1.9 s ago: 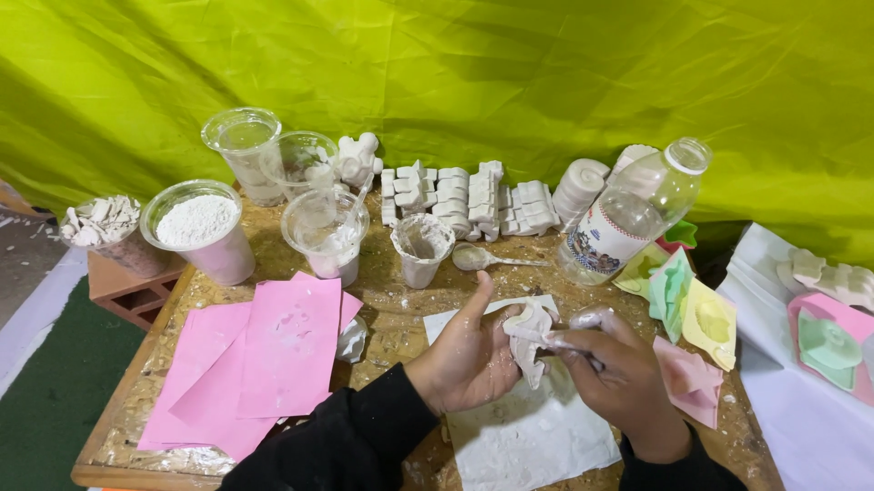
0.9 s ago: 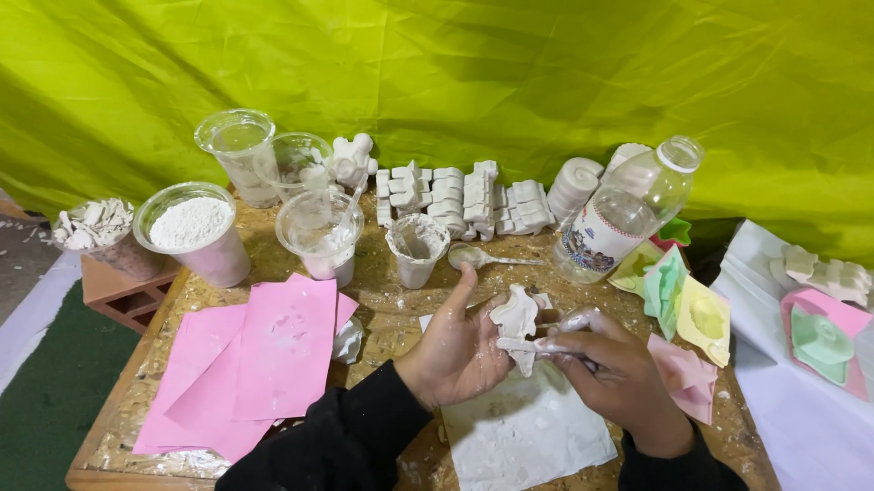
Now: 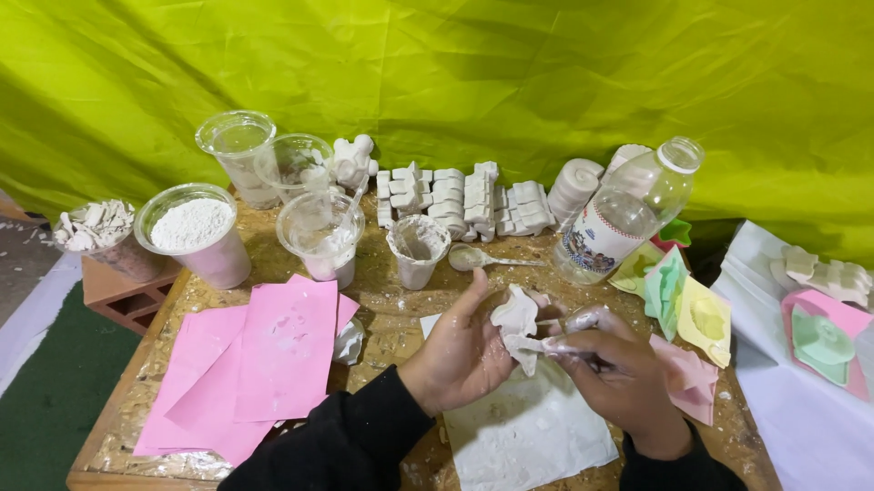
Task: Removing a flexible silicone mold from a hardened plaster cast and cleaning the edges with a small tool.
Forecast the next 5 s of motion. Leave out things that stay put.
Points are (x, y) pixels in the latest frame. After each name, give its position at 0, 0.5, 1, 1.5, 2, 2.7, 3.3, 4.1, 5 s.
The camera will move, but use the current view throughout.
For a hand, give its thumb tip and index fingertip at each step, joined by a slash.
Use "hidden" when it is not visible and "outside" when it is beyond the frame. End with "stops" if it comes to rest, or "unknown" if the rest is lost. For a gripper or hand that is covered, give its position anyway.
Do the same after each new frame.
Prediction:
white plaster figure cast: (516, 325) (521, 331) (527, 340) (524, 342) (526, 345) (514, 325) (505, 316) (493, 301) (491, 300)
flat wooden scraping stick: (533, 345) (544, 323) (541, 326) (540, 321) (543, 319) (520, 347) (521, 343) (521, 352) (515, 354)
left hand: (484, 268)/(548, 302) (491, 275)/(559, 298) (500, 284)/(564, 305) (503, 287)/(560, 308) (505, 285)/(561, 327) (478, 265)/(533, 301) (471, 261)/(536, 297) (451, 253)/(519, 281) (454, 248)/(520, 280)
right hand: (556, 360)/(553, 340) (563, 342)/(564, 323) (563, 343)/(562, 326) (561, 339)/(560, 319) (562, 341)/(568, 319) (548, 357)/(539, 344) (551, 354)/(537, 342) (552, 361)/(540, 350) (546, 362)/(533, 350)

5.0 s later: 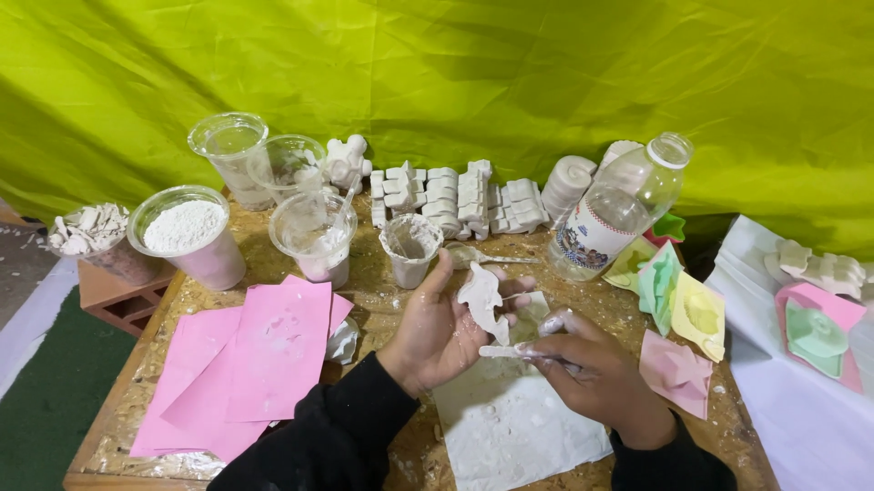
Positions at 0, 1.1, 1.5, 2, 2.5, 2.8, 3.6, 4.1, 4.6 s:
white plaster figure cast: (482, 299) (476, 290) (491, 305) (477, 291) (503, 306) (503, 300) (505, 307) (479, 298) (486, 309)
flat wooden scraping stick: (508, 352) (547, 379) (511, 370) (516, 370) (513, 366) (521, 358) (511, 385) (536, 381) (531, 352)
left hand: (446, 248)/(511, 278) (437, 246)/(483, 263) (462, 255)/(515, 279) (438, 245)/(510, 267) (463, 272)/(515, 286) (475, 285)/(514, 279) (482, 306)/(518, 311) (435, 246)/(510, 272) (465, 256)/(510, 287)
right hand: (539, 359)/(525, 348) (533, 382)/(517, 337) (502, 382)/(495, 311) (509, 379)/(498, 329) (500, 380)/(494, 319) (508, 375)/(507, 310) (508, 392)/(500, 335) (529, 374)/(508, 347) (545, 355)/(532, 315)

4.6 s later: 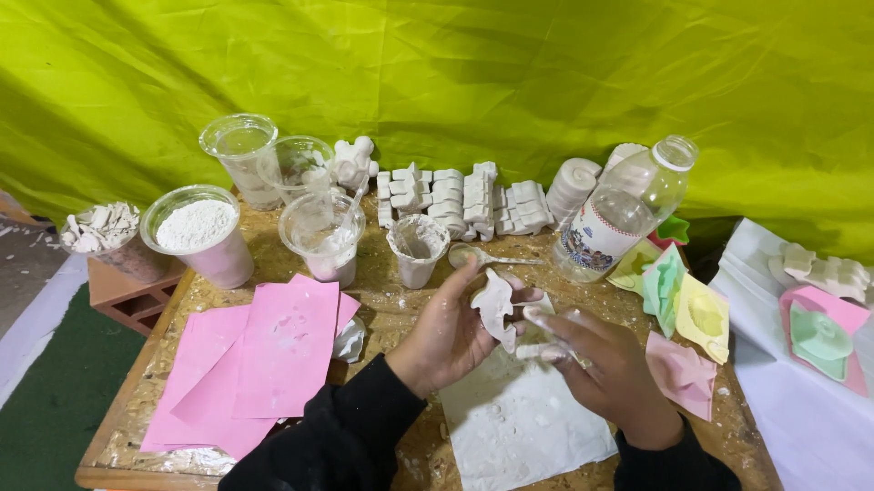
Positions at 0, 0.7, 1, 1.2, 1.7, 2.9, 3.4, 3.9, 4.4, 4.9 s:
white plaster figure cast: (494, 307) (512, 327) (513, 331) (513, 330) (511, 334) (513, 347) (509, 327) (493, 306) (487, 300) (485, 299)
flat wooden scraping stick: (538, 351) (526, 329) (532, 319) (524, 336) (538, 317) (532, 333) (514, 353) stops
left hand: (474, 255)/(518, 285) (509, 272)/(538, 299) (507, 272)/(536, 304) (501, 270)/(541, 310) (505, 272)/(548, 302) (505, 273)/(549, 322) (470, 252)/(533, 309) (447, 244)/(518, 288) stops
right hand: (552, 353)/(539, 313) (559, 343)/(537, 332) (565, 335)/(546, 330) (546, 346)/(534, 342) (561, 331)/(553, 327) (550, 344)/(542, 337) (536, 362)/(528, 360) (534, 366)/(523, 363) (539, 366)/(529, 360) (536, 358)/(527, 361)

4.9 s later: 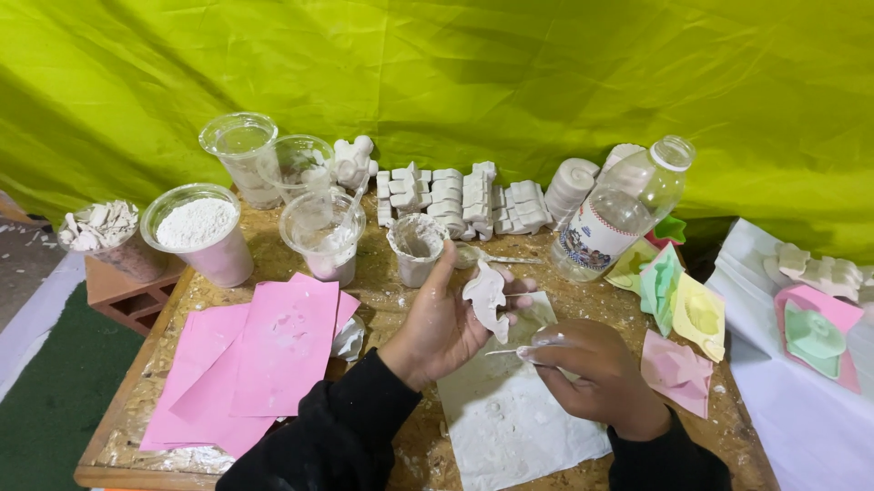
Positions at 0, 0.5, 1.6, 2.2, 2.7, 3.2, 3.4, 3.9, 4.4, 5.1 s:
white plaster figure cast: (486, 297) (489, 298) (483, 289) (499, 336) (508, 369) (557, 310) (549, 306) (538, 288) (539, 263) (550, 228)
flat wooden scraping stick: (512, 351) (518, 347) (528, 399) stops
left hand: (448, 242)/(514, 282) (449, 245)/(514, 283) (450, 250)/(508, 264) (496, 267)/(547, 314) (509, 282)/(567, 372) (513, 290)/(540, 299) (516, 307)/(530, 291) (511, 291)/(521, 272) (500, 279)/(496, 259) (506, 288)/(506, 278)
right hand: (535, 357)/(527, 359) (539, 350)/(532, 357) (535, 355)/(532, 355) (563, 348)/(567, 310) (534, 373)/(517, 347) (571, 314)/(562, 304) (567, 319)/(570, 294) (543, 323)/(574, 279) (548, 286)/(557, 253) (563, 256)/(537, 233)

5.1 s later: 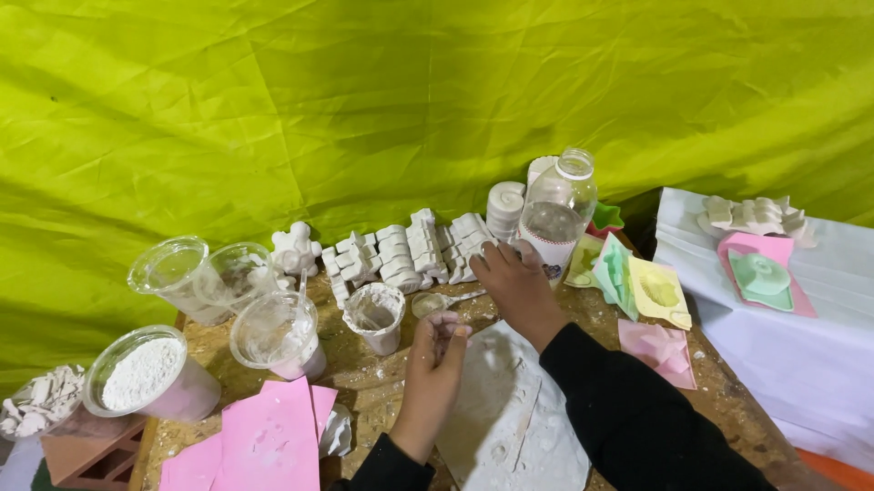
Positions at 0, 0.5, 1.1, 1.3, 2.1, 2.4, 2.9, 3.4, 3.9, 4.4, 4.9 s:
left hand: (465, 332)/(464, 321) (467, 334)/(467, 324) (456, 330)/(455, 310) (455, 334)/(456, 316) (470, 337)/(434, 292) (465, 332)/(431, 285) (466, 332)/(429, 286) (459, 339)/(446, 313) (461, 331)/(438, 291) (476, 339)/(481, 335) (476, 340)/(480, 345)
right hand: (513, 277)/(482, 265) (505, 280)/(481, 268) (470, 308)/(452, 290) (451, 312)/(443, 275) (449, 266)/(439, 249) (448, 268)/(430, 248) (448, 269)/(435, 243) (428, 327)/(427, 283) (492, 319)/(476, 290) (495, 342)/(483, 334) (490, 338)/(493, 348)

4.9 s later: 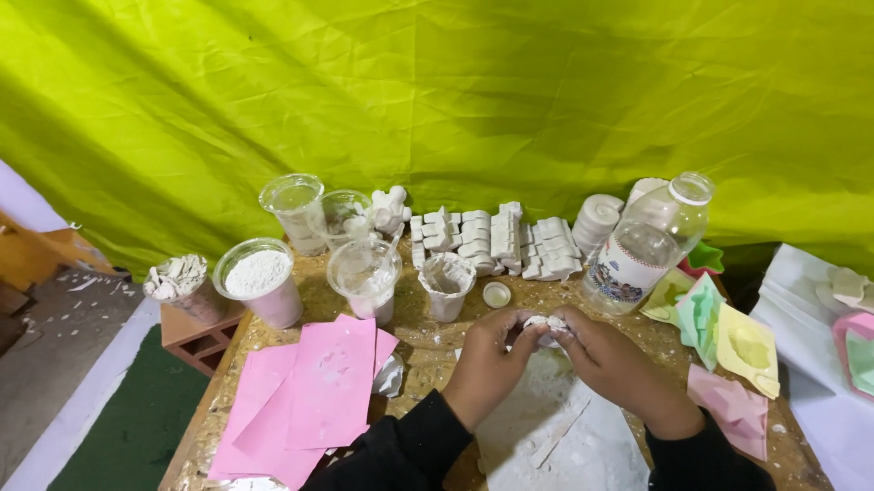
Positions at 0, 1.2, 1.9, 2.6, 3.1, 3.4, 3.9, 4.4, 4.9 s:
clear plastic cup of water: (298, 213) (298, 213) (295, 214) (367, 228) (528, 358) (523, 375) (513, 389) (512, 396) (506, 397)
left hand: (544, 328)/(546, 335) (317, 164)/(314, 169) (269, 197)/(273, 210) (349, 273)/(367, 246) (511, 385)/(512, 395) (529, 415)/(509, 421) (495, 399)/(505, 365) (485, 364)/(502, 368) (488, 359)/(500, 317)
right hand: (554, 334)/(554, 345) (547, 337)/(540, 329) (547, 338)/(543, 315) (569, 338)/(558, 316) (528, 407)/(535, 362) (529, 413)/(512, 333) (506, 422)/(496, 377) (509, 432)/(509, 398) (508, 440)/(497, 382)

